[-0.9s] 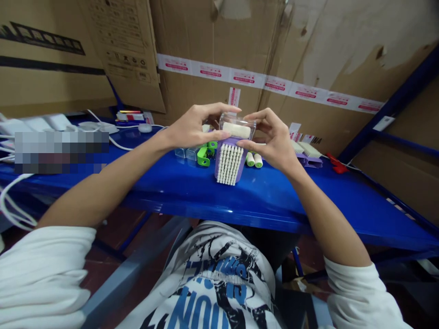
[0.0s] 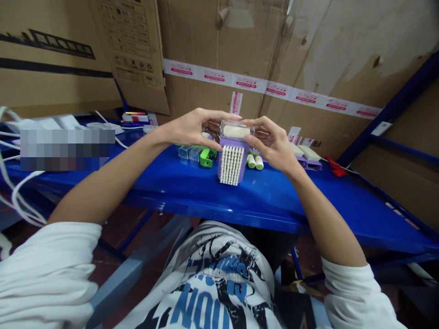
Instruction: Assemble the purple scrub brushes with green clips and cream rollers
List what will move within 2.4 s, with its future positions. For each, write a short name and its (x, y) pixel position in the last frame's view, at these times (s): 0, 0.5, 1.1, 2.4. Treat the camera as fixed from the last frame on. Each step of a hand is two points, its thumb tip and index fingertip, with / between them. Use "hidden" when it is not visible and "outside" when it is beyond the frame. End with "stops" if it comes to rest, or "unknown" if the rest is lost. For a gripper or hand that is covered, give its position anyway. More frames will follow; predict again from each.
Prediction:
purple scrub brush: (233, 161) (233, 162) (255, 119) (248, 163)
clear plastic cover: (236, 131) (238, 131) (281, 96) (254, 139)
left hand: (226, 157)/(243, 121) (227, 157)/(243, 124) (233, 129)/(237, 109) (250, 177)/(258, 132)
right hand: (244, 138)/(242, 127) (244, 146)/(244, 131) (272, 116)/(284, 106) (254, 163)/(249, 129)

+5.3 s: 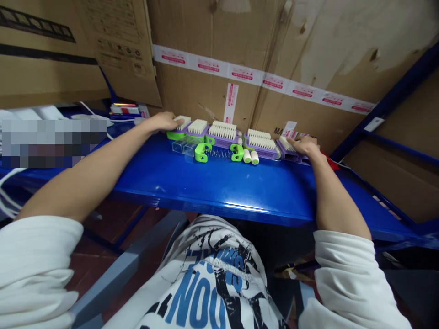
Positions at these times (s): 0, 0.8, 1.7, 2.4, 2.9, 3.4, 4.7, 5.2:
purple scrub brush: (288, 149) (288, 146) (300, 129) (277, 121) (276, 124) (279, 123) (285, 128) (246, 134)
left hand: (189, 123)/(179, 125) (204, 124)/(206, 126) (211, 142)/(211, 143) (209, 152)/(212, 142) (210, 154)/(213, 144) (211, 148)/(211, 136) (201, 166)/(216, 142) (205, 166)/(219, 134)
right hand: (285, 139)/(292, 141) (280, 144)/(287, 138) (310, 124)/(314, 121) (283, 113)/(282, 109) (276, 118)/(283, 112) (281, 116)/(288, 109) (286, 123)/(291, 118) (247, 127)/(252, 115)

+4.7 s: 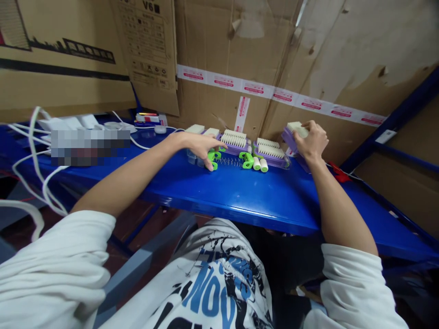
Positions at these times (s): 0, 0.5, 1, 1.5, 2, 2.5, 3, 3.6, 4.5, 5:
purple scrub brush: (295, 137) (262, 139) (233, 123) (193, 81) (188, 82) (210, 100) (222, 112) (226, 117) (226, 115) (222, 106)
green clip: (213, 162) (213, 162) (213, 162) (213, 166) (238, 128) (287, 112) (275, 122) (258, 135) (259, 134) (243, 130)
metal coil spring: (230, 159) (230, 159) (230, 159) (238, 146) (247, 129) (257, 111) hidden hidden hidden hidden
left hand: (213, 171)/(227, 149) (218, 171)/(231, 142) (227, 135)/(226, 108) (205, 90)/(215, 93) (201, 85)/(211, 74) (218, 97)/(225, 102) (227, 111)/(233, 112) (233, 129)/(231, 124) (235, 131)/(229, 123) (230, 118)/(223, 112)
right hand: (295, 132)/(300, 128) (258, 136)/(264, 125) (264, 117)/(256, 120) (208, 174)/(202, 160) (231, 133)/(238, 119) (299, 105)/(288, 96) unknown

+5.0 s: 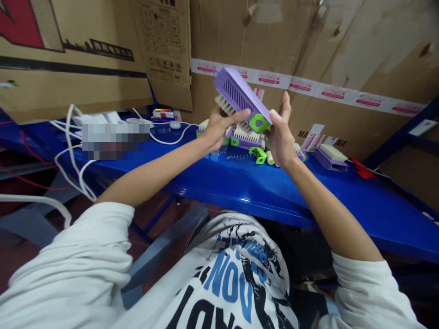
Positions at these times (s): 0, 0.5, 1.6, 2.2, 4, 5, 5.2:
purple scrub brush: (239, 99) (227, 103) (253, 150) (250, 148) (251, 153) (252, 156) (256, 155)
green clip: (259, 122) (240, 130) (245, 174) (243, 169) hidden hidden hidden
cream roller with green ends: (278, 159) (278, 159) (276, 153) (277, 122) (257, 123) (265, 128) (270, 126)
left hand: (248, 110)/(239, 105) (239, 106)/(227, 88) (264, 166)/(265, 131) (261, 159)/(259, 129) unknown
right hand: (272, 112)/(271, 89) (276, 153)/(271, 150) (274, 157)/(278, 146) (274, 121)/(274, 112) (252, 125)/(250, 120) (257, 131)/(254, 125) (259, 131)/(255, 126)

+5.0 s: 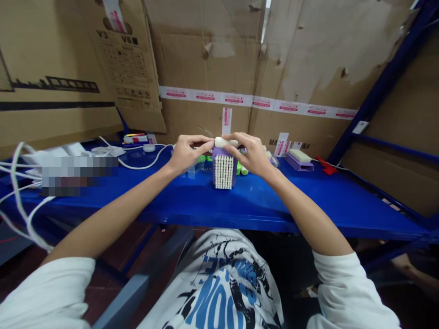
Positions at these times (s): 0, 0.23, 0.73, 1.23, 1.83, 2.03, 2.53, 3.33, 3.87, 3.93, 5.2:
left hand: (218, 142)/(216, 143) (220, 139)/(217, 144) (220, 143)/(221, 140) (223, 152)/(217, 142) (223, 157)/(215, 145) (225, 158)/(214, 145) (226, 159)/(221, 140) (233, 157)/(223, 143) (228, 149)/(230, 142) (227, 148)/(228, 141) (193, 134)/(197, 123)
right hand: (224, 145)/(221, 139) (225, 145)/(222, 140) (227, 144)/(226, 139) (228, 144)/(225, 140) (227, 145)/(226, 144) (230, 148)/(231, 147) (232, 149)/(235, 148) (226, 147)/(227, 142) (213, 148)/(226, 139) (212, 150)/(228, 144) (217, 151)/(225, 146)

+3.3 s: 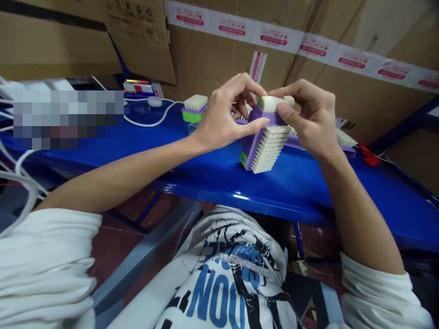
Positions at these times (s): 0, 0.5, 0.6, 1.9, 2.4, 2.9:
purple scrub brush: (265, 142) (260, 145) (260, 144) (253, 142) (248, 143) (256, 141)
cream roller with green ends: (276, 104) (259, 104) (258, 103) (257, 102) (259, 104) (255, 102)
clear plastic cover: hidden hidden hidden (195, 133) (185, 130) (211, 83)
left hand: (273, 128)/(259, 104) (276, 112)/(275, 101) (274, 110)/(272, 101) (217, 84)/(222, 69) (197, 138)/(198, 121) (214, 88)/(216, 82)
right hand: (269, 109)/(266, 103) (248, 108)/(267, 98) (247, 111)/(268, 107) (254, 113)/(263, 109) (258, 117)/(252, 111) (252, 121)/(270, 62)

